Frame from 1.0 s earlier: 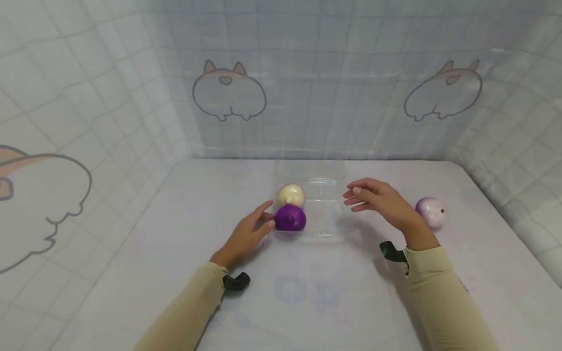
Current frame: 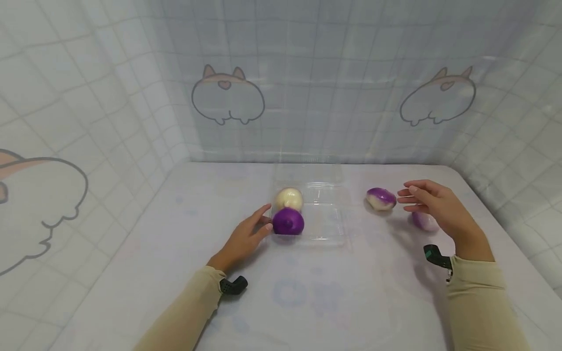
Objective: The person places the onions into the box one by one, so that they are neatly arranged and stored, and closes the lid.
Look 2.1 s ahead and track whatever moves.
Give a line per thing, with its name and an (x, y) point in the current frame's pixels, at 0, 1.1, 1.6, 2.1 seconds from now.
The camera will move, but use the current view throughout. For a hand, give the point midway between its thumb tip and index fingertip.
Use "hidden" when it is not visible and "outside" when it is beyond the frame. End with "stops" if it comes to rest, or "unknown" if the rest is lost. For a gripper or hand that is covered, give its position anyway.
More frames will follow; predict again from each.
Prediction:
right hand: (401, 188) (447, 192) (440, 197) unknown

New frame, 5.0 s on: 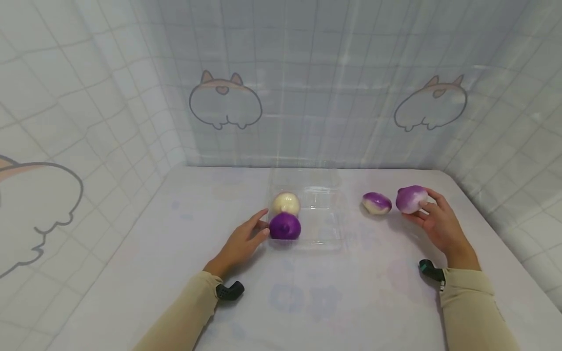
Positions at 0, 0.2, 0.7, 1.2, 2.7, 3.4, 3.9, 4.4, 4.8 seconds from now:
round light purple onion: (411, 200) (409, 199) (407, 198) (409, 198) (396, 191) (375, 194) (359, 198) (352, 200) (353, 199)
right hand: (415, 196) (415, 195) (409, 195) (412, 193) (396, 186) (374, 189) (357, 195) (349, 198) (349, 197)

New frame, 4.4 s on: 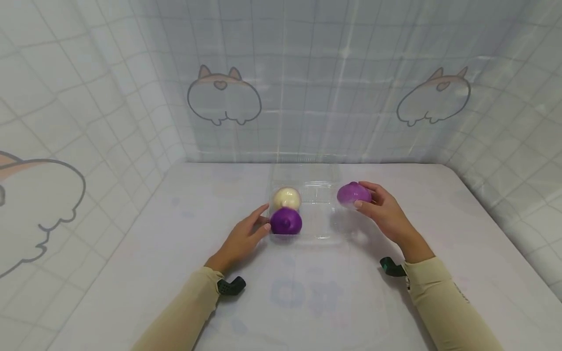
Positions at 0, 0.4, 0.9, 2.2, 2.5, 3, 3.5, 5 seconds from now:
round light purple onion: (354, 195) (355, 194) (351, 189) (332, 188) (331, 188) (326, 194) (323, 198) (317, 203)
right hand: (351, 193) (352, 192) (350, 186) (324, 185) (322, 186) (317, 185) (313, 189) (307, 197)

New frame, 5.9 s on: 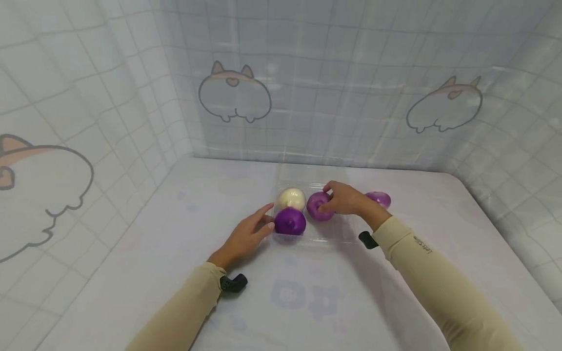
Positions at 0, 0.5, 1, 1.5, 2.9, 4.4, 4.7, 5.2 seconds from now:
right hand: (315, 202) (317, 202) (318, 203) (319, 203) (339, 187) (398, 185) (395, 190) (388, 193)

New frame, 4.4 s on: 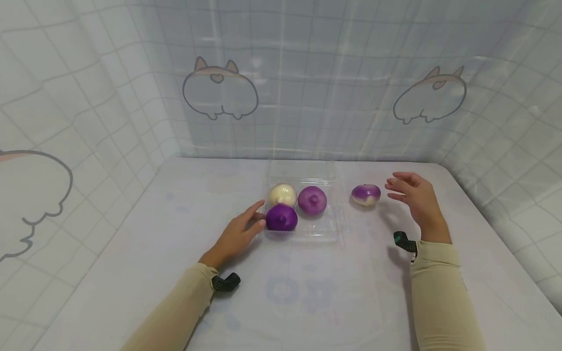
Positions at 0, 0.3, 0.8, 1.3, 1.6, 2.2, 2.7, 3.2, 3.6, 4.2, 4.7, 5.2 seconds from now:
flat purple and white onion: (366, 195) (366, 195) (366, 195) (366, 194) (366, 194) (365, 194) (368, 193) (371, 189) (372, 187) (367, 182) (359, 180) (356, 181)
right hand: (387, 177) (384, 183) (377, 186) (372, 186) (370, 189) (367, 192) (370, 189) (372, 183) (372, 180) (368, 176) (355, 173) (352, 174)

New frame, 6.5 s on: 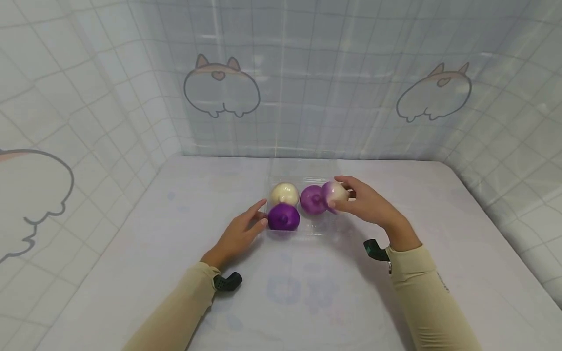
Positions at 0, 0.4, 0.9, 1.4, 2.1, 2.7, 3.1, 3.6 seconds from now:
flat purple and white onion: (335, 195) (331, 201) (325, 211) (324, 208) (320, 214) (317, 215) stops
right hand: (326, 191) (320, 198) (313, 209) (312, 206) (307, 214) stops

